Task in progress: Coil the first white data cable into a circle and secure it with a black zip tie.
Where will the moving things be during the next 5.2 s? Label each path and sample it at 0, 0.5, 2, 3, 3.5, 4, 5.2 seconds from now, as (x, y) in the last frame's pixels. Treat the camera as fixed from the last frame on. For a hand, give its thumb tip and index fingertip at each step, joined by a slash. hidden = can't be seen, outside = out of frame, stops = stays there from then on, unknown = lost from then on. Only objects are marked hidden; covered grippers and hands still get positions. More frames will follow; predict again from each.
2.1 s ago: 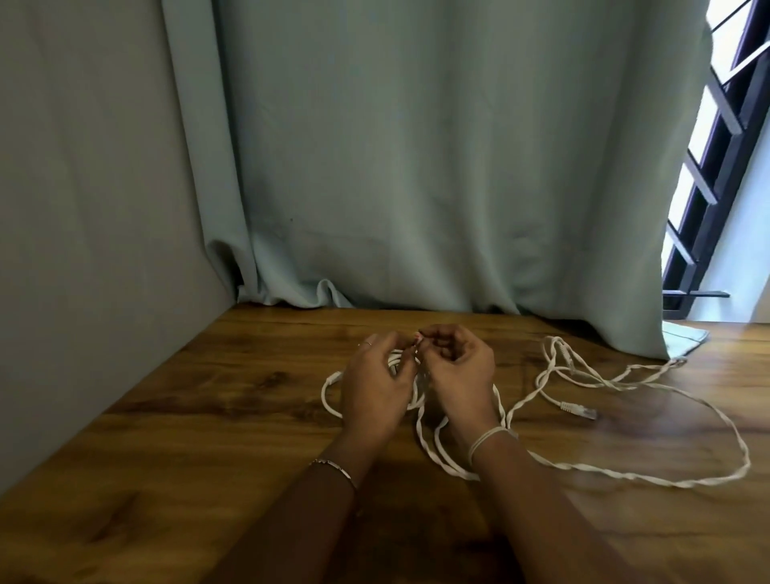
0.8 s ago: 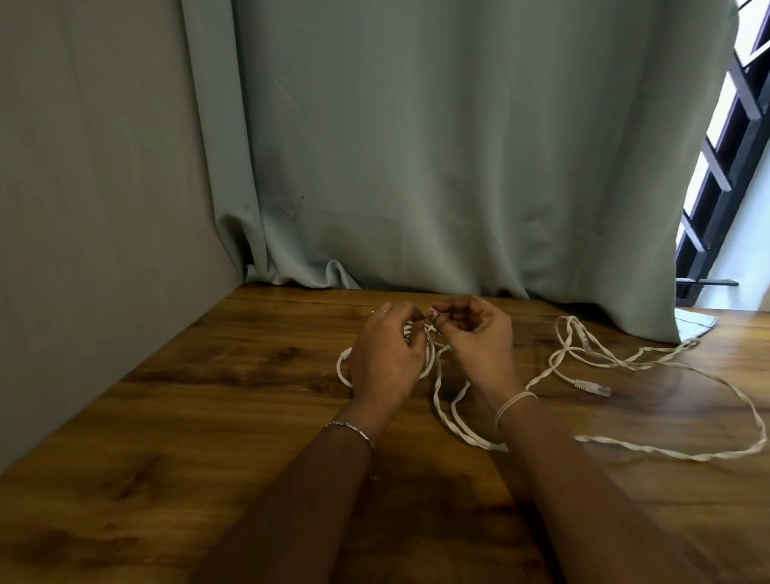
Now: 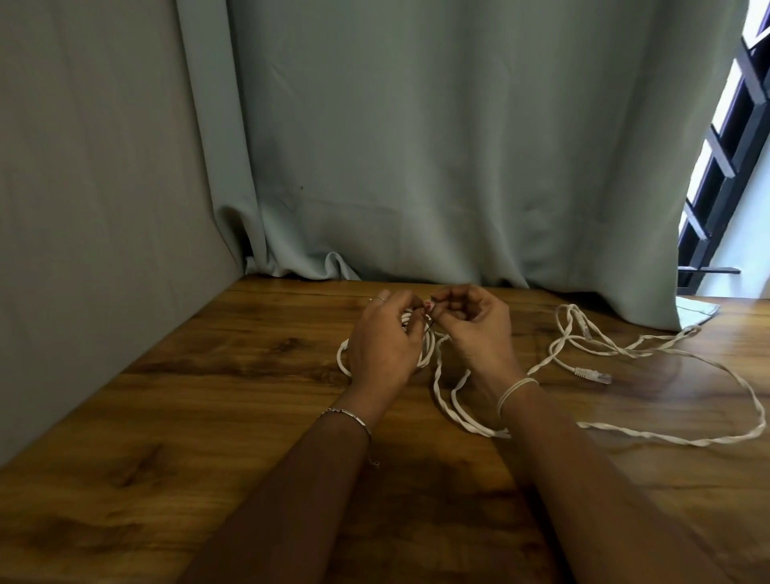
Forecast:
white data cable: (416, 340) (418, 342) (425, 355) (432, 349) (434, 346) (413, 338) (417, 334)
black zip tie: (427, 313) (428, 313) (453, 300) (455, 288) (453, 295) (419, 311) (422, 314)
left hand: (418, 306)/(421, 304) (422, 306)/(422, 300) (441, 320)/(440, 323) (446, 312)/(444, 318) (447, 336)/(446, 314) (416, 315)/(420, 303) (415, 315)/(427, 303)
right hand: (429, 308)/(434, 297) (431, 307)/(433, 300) (475, 273)/(473, 274) (450, 288)/(453, 289) (450, 288)/(453, 288) (425, 315)/(416, 305) (417, 324)/(423, 290)

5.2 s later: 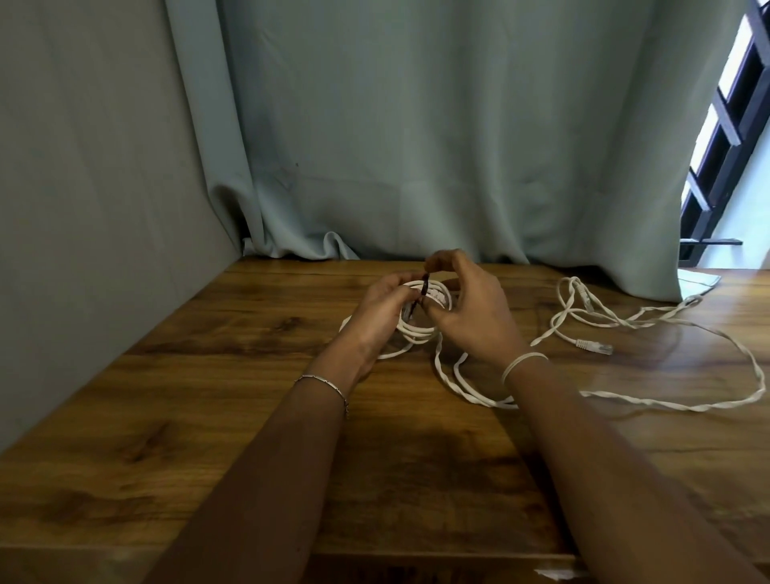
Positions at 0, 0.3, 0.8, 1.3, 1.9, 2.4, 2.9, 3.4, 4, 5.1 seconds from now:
white data cable: (419, 309) (418, 311) (409, 311) (404, 309) (401, 319) (406, 310) (411, 306) (412, 307) stops
black zip tie: (423, 289) (427, 285) (421, 289) (412, 288) (402, 298) (412, 286) (417, 281) stops
left hand: (416, 290)/(428, 277) (420, 285)/(422, 273) (408, 280)/(419, 292) (408, 279)/(410, 284) (403, 284)/(401, 287) (405, 278)/(408, 279) (409, 277)/(409, 272) (404, 275)/(412, 268) (407, 271)/(413, 267) (410, 278)/(416, 272)
right hand: (419, 299)/(425, 265) (421, 300)/(426, 272) (415, 304)/(422, 276) (408, 300)/(411, 275) (403, 310)/(400, 283) (411, 299)/(410, 272) (415, 298)/(425, 266) (413, 298)/(420, 269) stops

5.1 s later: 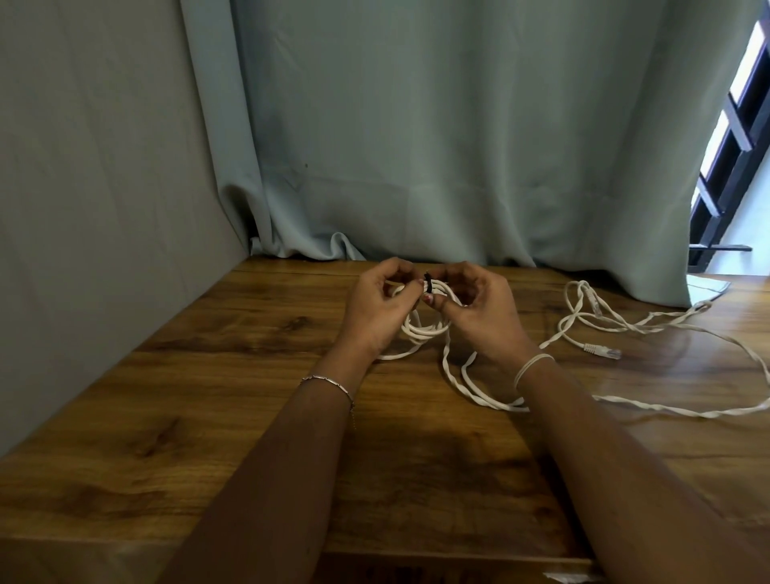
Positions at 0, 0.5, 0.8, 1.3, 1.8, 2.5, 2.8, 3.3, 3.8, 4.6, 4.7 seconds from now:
white data cable: (423, 313) (417, 315) (413, 319) (409, 323) (405, 320) (414, 312) (409, 309) (409, 308) (411, 309) (403, 319) (402, 319)
black zip tie: (428, 284) (421, 291) (417, 294) (413, 297) (410, 296) (419, 287) (416, 284) (416, 283) (416, 284) (405, 293) (405, 293)
left hand: (420, 280)/(425, 274) (414, 279)/(412, 283) (410, 289)/(411, 289) (406, 296)/(408, 287) (402, 286)/(403, 275) (406, 279)/(403, 266) (404, 278)/(403, 267) (406, 277)/(413, 270) (405, 279)/(407, 274) (399, 289)/(398, 282) (399, 289)/(397, 282)
right hand: (425, 300)/(430, 274) (420, 305)/(422, 278) (417, 308)/(417, 281) (415, 312)/(412, 287) (413, 308)/(411, 285) (421, 297)/(419, 274) (417, 295)/(419, 272) (419, 295)/(419, 270) (413, 296)/(418, 272) (409, 305)/(408, 279) (408, 305)/(408, 279)

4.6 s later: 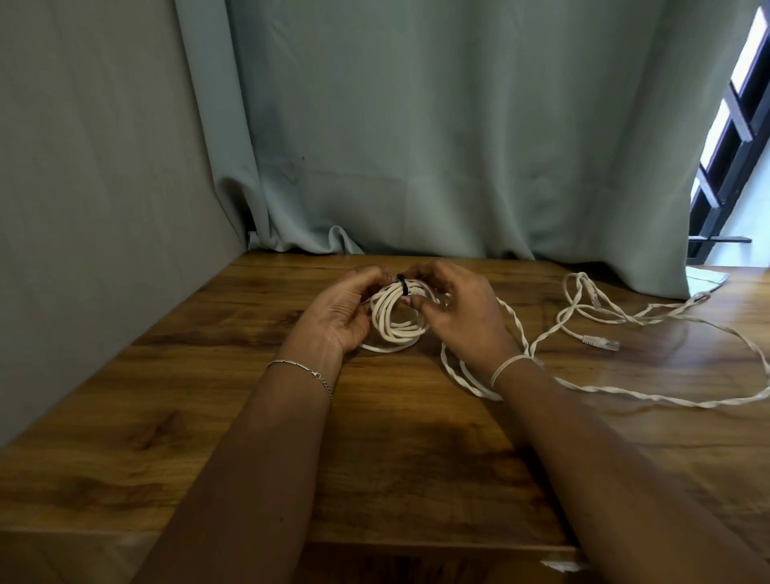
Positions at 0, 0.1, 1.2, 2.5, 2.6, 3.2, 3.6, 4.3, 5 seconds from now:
left hand: (397, 281)/(396, 275) (397, 282)/(395, 274) (390, 283)/(399, 280) (396, 286)/(400, 279) (397, 291)/(399, 282) (399, 290)/(400, 285) (399, 284)/(402, 276) (409, 294)/(401, 260) (406, 291)/(405, 280)
right hand: (407, 297)/(406, 271) (406, 297)/(405, 271) (412, 289)/(410, 260) (413, 302)/(409, 281) (412, 304)/(408, 282) (414, 306)/(412, 287) (416, 305)/(411, 279) stops

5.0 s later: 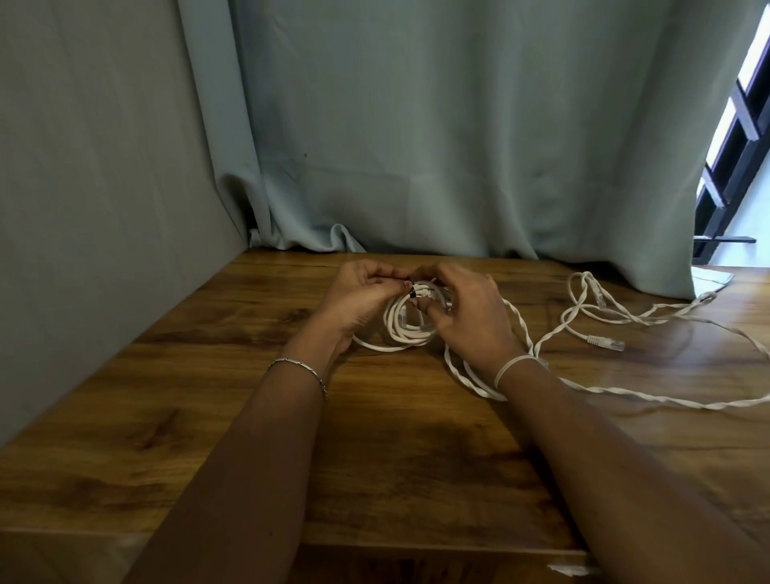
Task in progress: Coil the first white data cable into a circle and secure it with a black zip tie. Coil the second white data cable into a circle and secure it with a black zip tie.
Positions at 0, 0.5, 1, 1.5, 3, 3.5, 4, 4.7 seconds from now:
white data cable: (410, 314) (406, 318) (407, 311) (408, 308) outside outside outside outside
left hand: (410, 290)/(409, 278) (408, 287)/(408, 275) (401, 276)/(411, 269) (399, 266)/(409, 263) (682, 354)/(667, 350) (670, 370)/(655, 363) (702, 398)/(684, 369) (497, 325)/(494, 305)
right hand: (419, 301)/(416, 277) (413, 302)/(413, 281) (414, 296)/(416, 272) (413, 294)/(422, 256) outside outside outside (554, 315)/(563, 304)

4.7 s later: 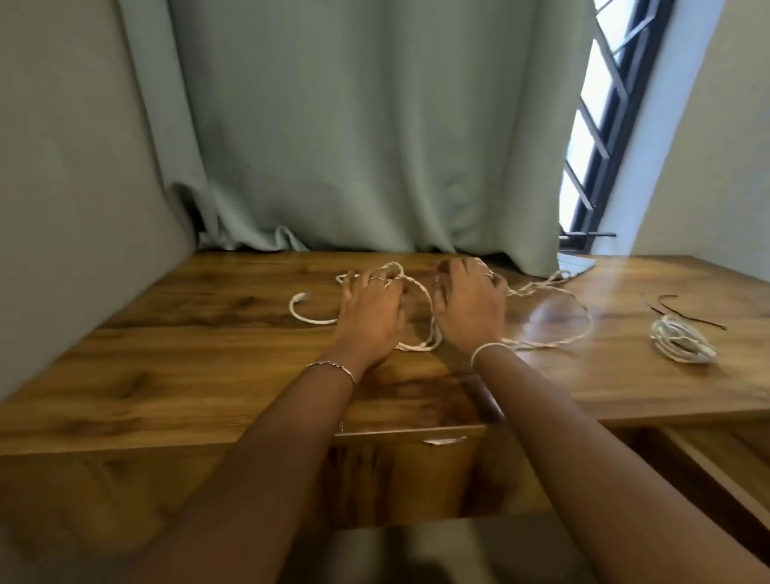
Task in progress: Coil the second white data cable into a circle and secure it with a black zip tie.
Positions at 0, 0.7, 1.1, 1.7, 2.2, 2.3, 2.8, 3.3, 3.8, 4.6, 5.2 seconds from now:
twisted white data cable: (403, 307) (371, 284) (371, 266) (359, 285) (358, 287) (361, 287) (396, 283) (406, 269) (386, 257) (374, 295) (398, 276)
left hand: (402, 296)/(402, 282) (310, 305)/(303, 306) (282, 236)/(298, 255) (280, 233)/(288, 241) (254, 232)/(268, 236) (257, 230)/(273, 237) (277, 237)/(288, 252) (300, 261)/(316, 289) (283, 241)/(296, 272) (218, 231)/(244, 246) (269, 244)/(280, 273)
right hand: (440, 286)/(448, 278) (316, 309)/(319, 307) (326, 247)/(323, 254) (306, 279)/(300, 271) (278, 308)/(295, 312) (279, 307)/(294, 312) (295, 293)/(287, 285) (316, 273)/(311, 274) (306, 259)/(290, 246) (285, 295)/(290, 295) (294, 280)/(284, 279)

